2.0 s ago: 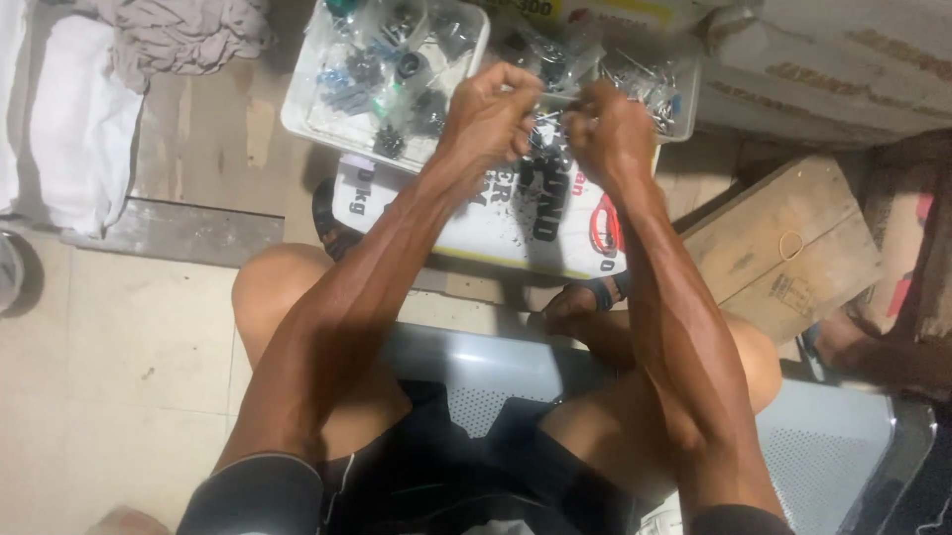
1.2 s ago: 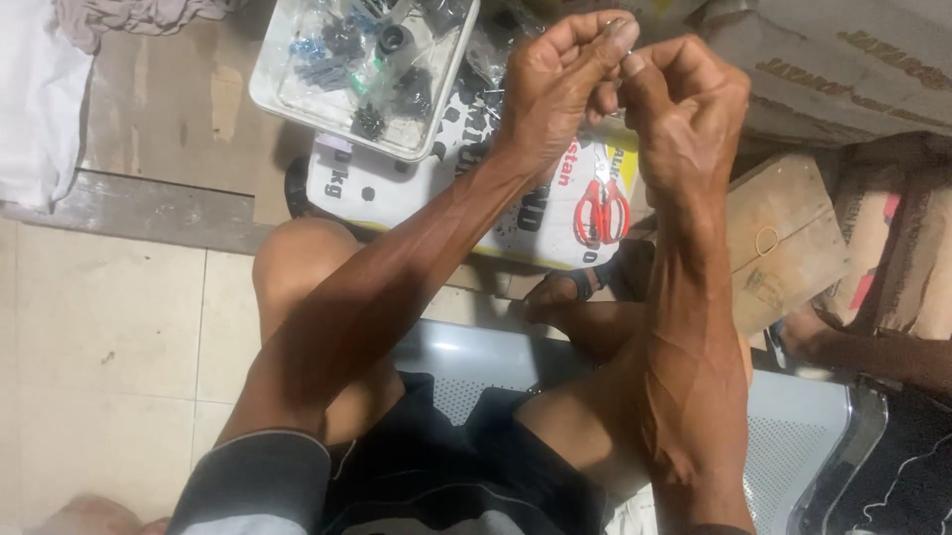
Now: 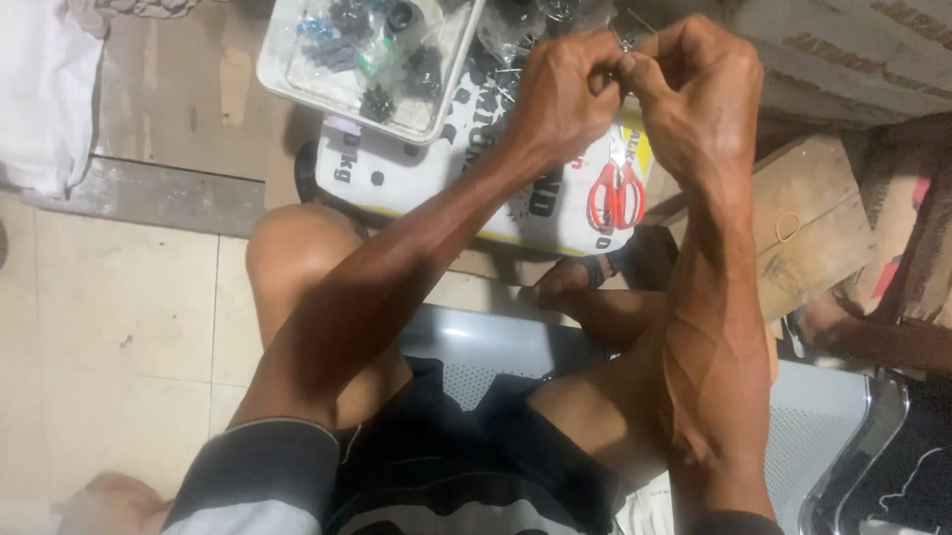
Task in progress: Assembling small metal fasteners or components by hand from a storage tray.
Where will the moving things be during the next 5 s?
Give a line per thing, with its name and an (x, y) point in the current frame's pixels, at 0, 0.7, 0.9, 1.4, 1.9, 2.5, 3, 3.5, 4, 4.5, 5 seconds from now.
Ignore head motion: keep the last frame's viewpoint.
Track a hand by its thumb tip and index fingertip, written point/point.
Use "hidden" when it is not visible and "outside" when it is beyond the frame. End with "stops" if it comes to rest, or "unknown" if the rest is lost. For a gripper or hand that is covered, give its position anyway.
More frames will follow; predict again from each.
silver roofing nail: (625, 53) (613, 60) (609, 61) (600, 66) (585, 39) (578, 53) hidden hidden hidden hidden hidden
silver roofing nail: hidden hidden hidden hidden hidden hidden hidden hidden hidden (542, 85) (640, 82)
left hand: (609, 78)/(613, 85) (504, 127)/(518, 127) (512, 121)/(523, 131) (495, 132)/(519, 138) (533, 34)/(532, 21) (571, 48)/(575, 43) (555, 88)/(564, 88) (569, 23)/(556, 36) (506, 139)/(500, 116) (528, 150)/(522, 136) (538, 108)/(539, 126)
right hand: (634, 56)/(635, 67) (658, 29)/(658, 50) (627, 44)/(636, 60) (606, 63)/(613, 82) (607, 60)/(602, 50) (588, 60)/(584, 58) (576, 92)/(582, 99) (548, 102)/(543, 93) (549, 129)/(553, 119) (557, 101)/(556, 100) (633, 93)/(654, 78)

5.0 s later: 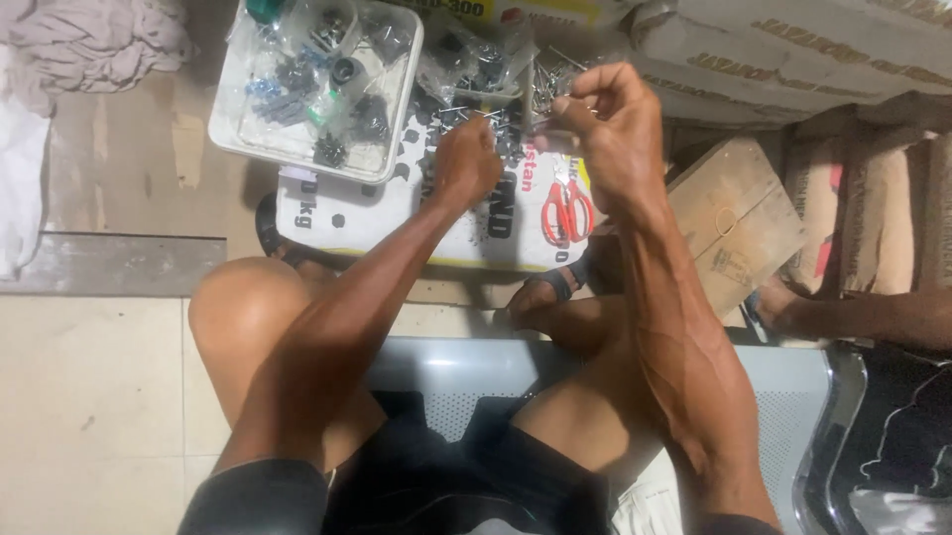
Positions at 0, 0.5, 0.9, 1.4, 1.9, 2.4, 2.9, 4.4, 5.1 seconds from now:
silver roofing nail: (562, 101) (532, 90) (538, 62) (516, 57) (520, 69) (514, 72) (509, 74) hidden hidden
left hand: (482, 135)/(485, 151) (512, 104)/(518, 84) (511, 78)/(503, 67) (505, 51)/(507, 66) (509, 62)/(507, 57) (523, 91)/(544, 93) (497, 71)/(503, 76) (459, 152)/(456, 159) (473, 133)/(478, 139)
right hand: (558, 111)/(573, 97) (542, 74)/(567, 44) (539, 82)/(541, 48) (512, 63)/(525, 68) (533, 75)/(529, 55) (546, 91)/(538, 57) (509, 78)/(506, 60) (508, 123)/(495, 127) (522, 121)/(510, 121)

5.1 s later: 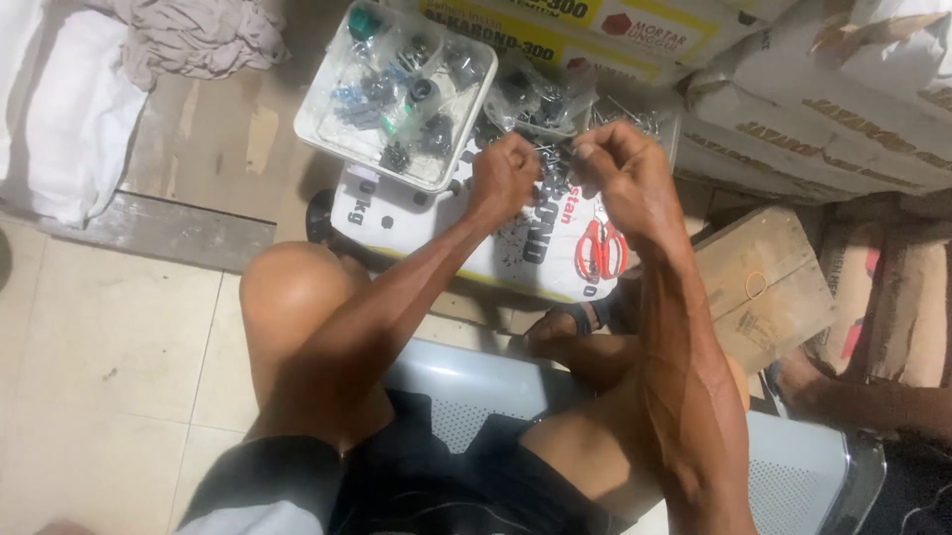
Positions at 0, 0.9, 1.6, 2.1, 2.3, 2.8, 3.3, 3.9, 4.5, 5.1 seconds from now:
silver roofing nail: (562, 141) (572, 134) (582, 115) (550, 125) (555, 115) hidden hidden hidden hidden hidden
silver roofing nail: hidden hidden hidden hidden hidden hidden hidden (585, 133) (646, 113) (601, 133)
left hand: (533, 158)/(535, 164) (558, 126)/(557, 125) (554, 123)/(554, 116) (540, 115)/(544, 110) (545, 115)/(553, 113) (548, 136)/(552, 136) (523, 104)/(543, 104) (539, 150)/(548, 145) (539, 192)/(536, 195) (523, 183)/(532, 178)
right hand: (586, 150)/(574, 149) (579, 131)/(580, 140) (584, 111)/(586, 114) (566, 119)/(567, 122) (558, 120)/(562, 125) (556, 142)/(555, 144) (525, 151)/(519, 155) (584, 140)/(582, 139) (648, 113)/(653, 110) (610, 138)/(607, 130)

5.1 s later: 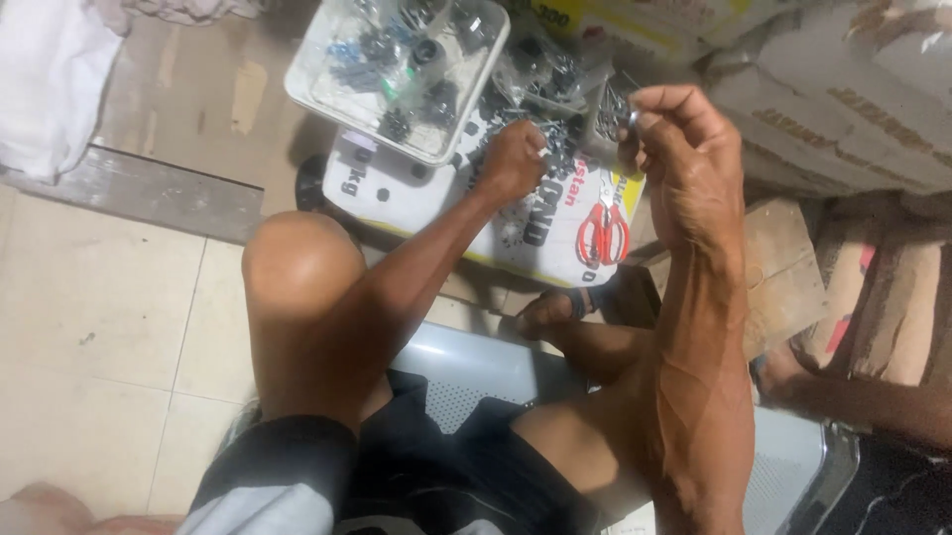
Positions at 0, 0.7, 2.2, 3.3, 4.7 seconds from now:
silver roofing nail: (629, 113) (577, 86) hidden hidden hidden
silver roofing nail: hidden hidden hidden (638, 88) (588, 95)
left hand: (530, 160)/(541, 156) (563, 85)/(563, 77) (551, 81)/(546, 91) (540, 127)/(543, 135) (562, 73)/(574, 91)
right hand: (639, 119)/(637, 110) (587, 98)/(585, 100) (532, 139)/(525, 141) (648, 97)/(646, 94) (598, 99)/(594, 98)

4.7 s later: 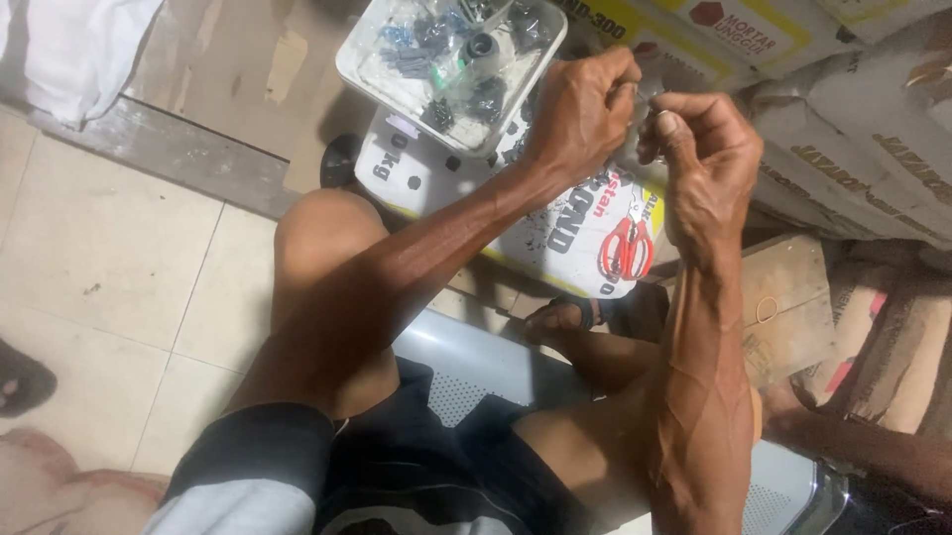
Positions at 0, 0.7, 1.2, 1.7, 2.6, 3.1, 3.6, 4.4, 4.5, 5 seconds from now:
silver roofing nail: hidden hidden hidden hidden hidden hidden (698, 105) (667, 96) (663, 91) (642, 89)
left hand: (623, 82)/(633, 101) (589, 103)/(595, 120) (598, 80)/(610, 102) (589, 106)/(600, 125) (604, 51)/(606, 54) (586, 79)/(597, 77) (639, 85)/(641, 84) (622, 80)/(630, 85) (613, 84)/(626, 88) (610, 79)/(615, 81)
right hand: (662, 112)/(657, 111) (586, 131)/(590, 130) (536, 122)/(535, 119) (591, 139)/(589, 139) (546, 126)/(551, 127) (610, 117)/(612, 134) (681, 101)/(677, 101) (664, 94)/(657, 93) (658, 93)/(650, 92) (632, 89)/(623, 82)

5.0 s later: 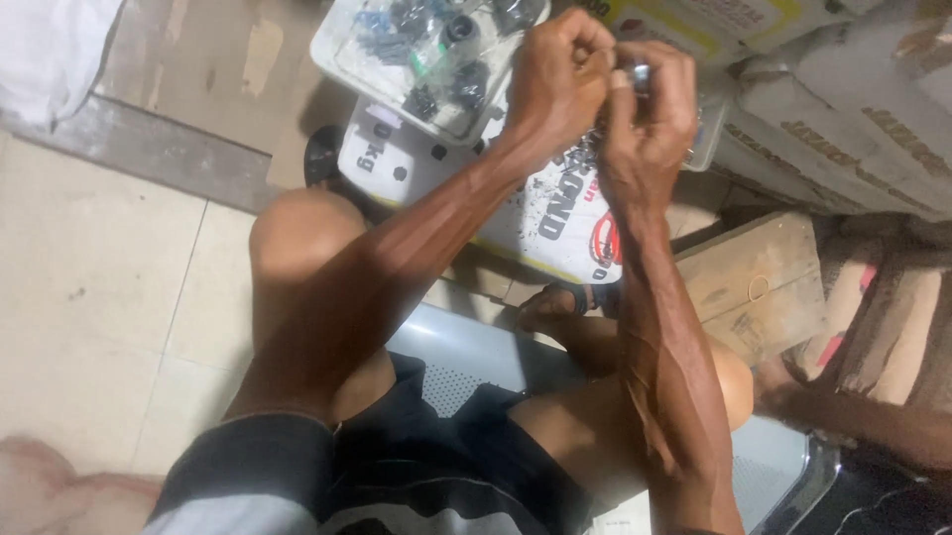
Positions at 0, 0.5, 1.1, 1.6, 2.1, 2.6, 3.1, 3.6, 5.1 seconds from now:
silver roofing nail: hidden hidden hidden hidden hidden (714, 72) (697, 83) (658, 84) hidden
left hand: (604, 62)/(609, 65) (617, 57)/(623, 65) (580, 24)/(570, 13) (574, 39)/(561, 34) (589, 95)/(587, 95) (636, 78)/(642, 79) (644, 73)/(642, 74) (633, 66)/(635, 71) (613, 74)/(600, 93)
right hand: (627, 74)/(618, 65) (635, 69)/(639, 50) (551, 138)/(558, 136) (526, 129)/(531, 131) (604, 137)/(603, 142) (692, 84)/(708, 83) (696, 79)/(691, 78) (658, 85)/(654, 75) (605, 79)/(604, 85)

